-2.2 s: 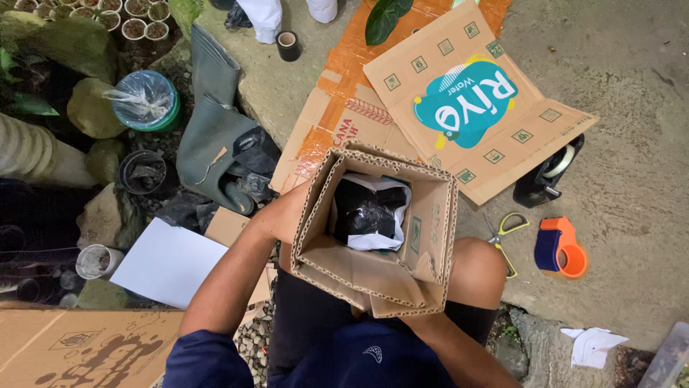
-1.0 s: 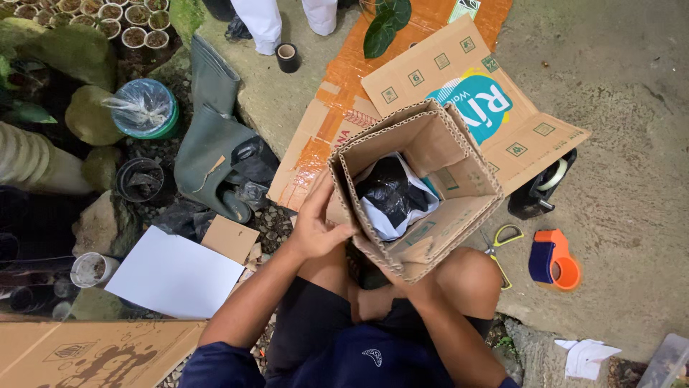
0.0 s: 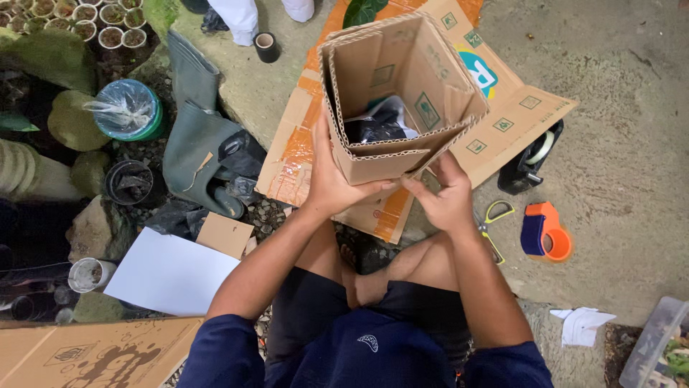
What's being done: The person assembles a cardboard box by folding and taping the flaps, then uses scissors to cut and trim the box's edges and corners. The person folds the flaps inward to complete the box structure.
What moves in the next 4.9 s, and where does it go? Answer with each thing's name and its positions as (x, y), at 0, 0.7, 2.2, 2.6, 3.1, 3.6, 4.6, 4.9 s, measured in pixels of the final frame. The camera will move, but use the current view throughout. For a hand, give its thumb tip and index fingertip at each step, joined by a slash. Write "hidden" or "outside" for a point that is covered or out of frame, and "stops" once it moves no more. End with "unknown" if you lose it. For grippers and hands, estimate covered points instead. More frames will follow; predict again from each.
tall folded cardboard box: (396, 106) (380, 121) (376, 115) (391, 115) (396, 117) (394, 149) (396, 174) (404, 145)
left hand: (391, 186)/(323, 103) (372, 229)/(292, 149) (350, 182)/(304, 70) (379, 193)/(318, 65) (386, 211)/(307, 80) (349, 216)/(338, 62) (345, 183)/(366, 82) (350, 119)/(404, 49)
right hand: (403, 181)/(420, 145) (358, 189)/(425, 137) (398, 179)/(441, 136) (410, 175)/(447, 139) (420, 171)/(449, 152) (387, 219)/(454, 192) (393, 231)/(431, 193) (362, 229)/(425, 187)

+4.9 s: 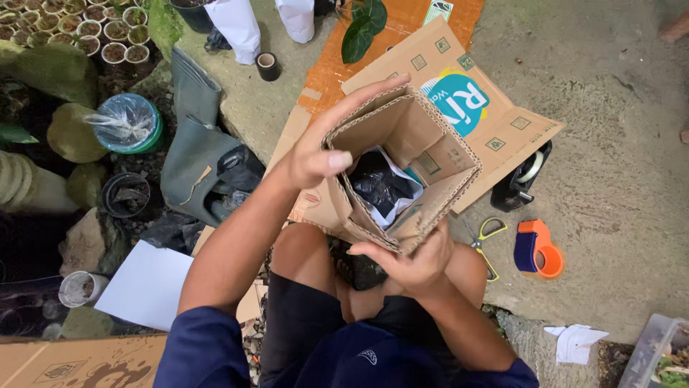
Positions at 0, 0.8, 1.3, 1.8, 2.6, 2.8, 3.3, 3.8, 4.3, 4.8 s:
tall folded cardboard box: (396, 175) (401, 169) (397, 200) (395, 173) (377, 200) (375, 201) (365, 199) (376, 211) (372, 204) (376, 209)
yellow-handled scissors: (480, 241) (480, 241) (480, 241) (480, 241) (480, 241) (480, 241) (480, 241) (488, 237) (503, 266) (444, 289)
left hand: (341, 155)/(395, 83) (341, 158)/(366, 121) (349, 283)/(346, 230) (333, 239)/(324, 233) (363, 284)/(375, 263) (361, 279)/(377, 257) (351, 287)/(367, 269) (362, 300)/(374, 283) (363, 291)/(376, 272) (368, 295)/(381, 280)
right hand: (355, 254)/(418, 214) (394, 228)/(445, 201) (414, 267)/(437, 247) (419, 235)/(444, 224) (394, 285)/(394, 282) (478, 275)/(488, 270) (492, 255)/(497, 244) (505, 255)/(509, 250) (550, 304)/(547, 309) (485, 341)/(461, 320)

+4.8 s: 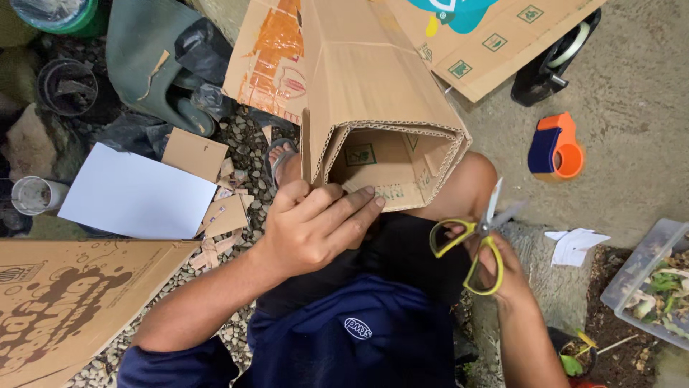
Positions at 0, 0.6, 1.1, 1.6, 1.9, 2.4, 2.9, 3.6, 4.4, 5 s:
tall folded cardboard box: (371, 102) (371, 102) (369, 113) (372, 116) (379, 115) (375, 114) (378, 111) stops
yellow-handled scissors: (481, 232) hidden (477, 202) (477, 256) (472, 244) (468, 239) (467, 237) (462, 228) (466, 214) (465, 209)
left hand: (360, 216)/(377, 198) (386, 283)/(388, 265) (378, 200)/(405, 204) (399, 203)/(417, 200) (402, 209)/(419, 205) (403, 209)/(419, 206) (404, 213)/(419, 208) (405, 216)/(419, 207) (407, 221)/(419, 215) (410, 221)/(419, 223)
right hand: (485, 250)/(458, 227) (447, 170)/(459, 160) (471, 214)/(486, 202) (456, 306)/(504, 288) (447, 292)/(512, 289) (440, 285)/(506, 296) (441, 270)/(496, 293) (432, 256)/(479, 282) (416, 234)/(469, 269) (411, 225)/(436, 248)

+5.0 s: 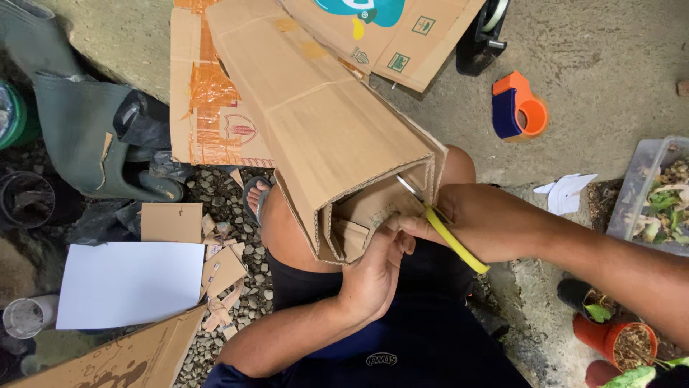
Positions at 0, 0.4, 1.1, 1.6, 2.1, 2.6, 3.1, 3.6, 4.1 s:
tall folded cardboard box: (332, 124) (336, 121) (328, 123) (329, 120) (336, 128) (333, 127) (331, 128) (329, 130) (317, 132)
yellow-handled scissors: (432, 212) (429, 211) (423, 207) (425, 206) (427, 213) (426, 220) (424, 216) (423, 222) (420, 223)
left hand: (396, 222)/(405, 220) (391, 222)/(406, 221) (391, 224)/(402, 219) (392, 221)/(407, 217) (396, 228)/(410, 226) (394, 224)/(410, 228) (390, 218)/(408, 222) (387, 225)/(409, 231) (380, 230)/(402, 228)
right hand: (397, 227)/(432, 238) (401, 224)/(440, 243) (394, 223)/(415, 228) (412, 231)/(429, 233) (416, 229)/(440, 238) (420, 224)/(431, 239) (403, 220)/(415, 223) (403, 229)/(420, 243) (411, 215)/(416, 216)

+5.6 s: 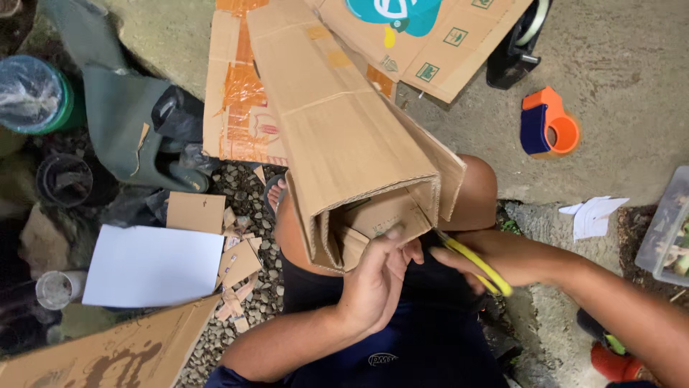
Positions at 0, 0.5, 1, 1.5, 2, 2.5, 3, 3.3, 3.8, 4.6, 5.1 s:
tall folded cardboard box: (353, 131) (357, 132) (323, 117) (314, 128) (314, 124) (321, 143) (325, 142) (327, 140) (332, 141) (328, 144) (326, 145)
yellow-handled scissors: (452, 245) (454, 207) (457, 128) (458, 99) (450, 99) (446, 278) (402, 275) (412, 274) (409, 273) (403, 267) (394, 257)
left hand: (399, 234)/(409, 232) (391, 331)/(394, 309) (323, 224)/(336, 208) (326, 231)/(342, 220) (313, 224)/(333, 215) (335, 248)/(340, 231) (333, 256)/(339, 242) (336, 257)/(335, 252) (343, 256)/(346, 242) (335, 259)/(346, 244) (331, 261)/(346, 245)
right hand: (440, 253)/(458, 272) (399, 233)/(404, 204) (407, 179)/(422, 141) (411, 157)/(425, 123) (397, 158)/(418, 126) (442, 322)/(454, 302) (386, 300)/(412, 309) (398, 300)/(431, 320) (390, 299)/(426, 315) (384, 289)/(426, 310) (372, 271)/(411, 303)

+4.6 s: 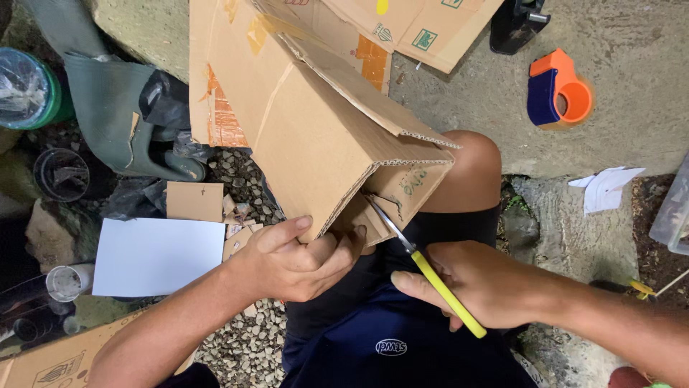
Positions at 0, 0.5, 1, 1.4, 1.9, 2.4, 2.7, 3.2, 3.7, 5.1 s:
tall folded cardboard box: (328, 127) (326, 128) (326, 124) (328, 128) (319, 143) (309, 136) (293, 135) (278, 132) (306, 139) outside
yellow-handled scissors: (416, 254) (406, 244) (405, 243) (400, 233) (402, 257) (402, 263) (399, 266) (392, 255) (394, 252) (478, 75)
left hand: (342, 249)/(353, 233) (339, 251)/(353, 234) (341, 251)/(354, 236) (333, 257)/(354, 241) (328, 272)/(350, 257) (311, 262)/(343, 252) (298, 265)/(326, 253) (293, 262)/(323, 253) (309, 271)/(339, 259) outside
right hand: (395, 278)/(441, 298) (382, 260)/(426, 291) (390, 262)/(421, 281) (389, 250)/(414, 269) (385, 267)/(394, 281) (387, 284)/(407, 289) (383, 288)/(412, 282) (375, 270)/(403, 259) (382, 248)/(389, 256) (479, 64)/(505, 46)

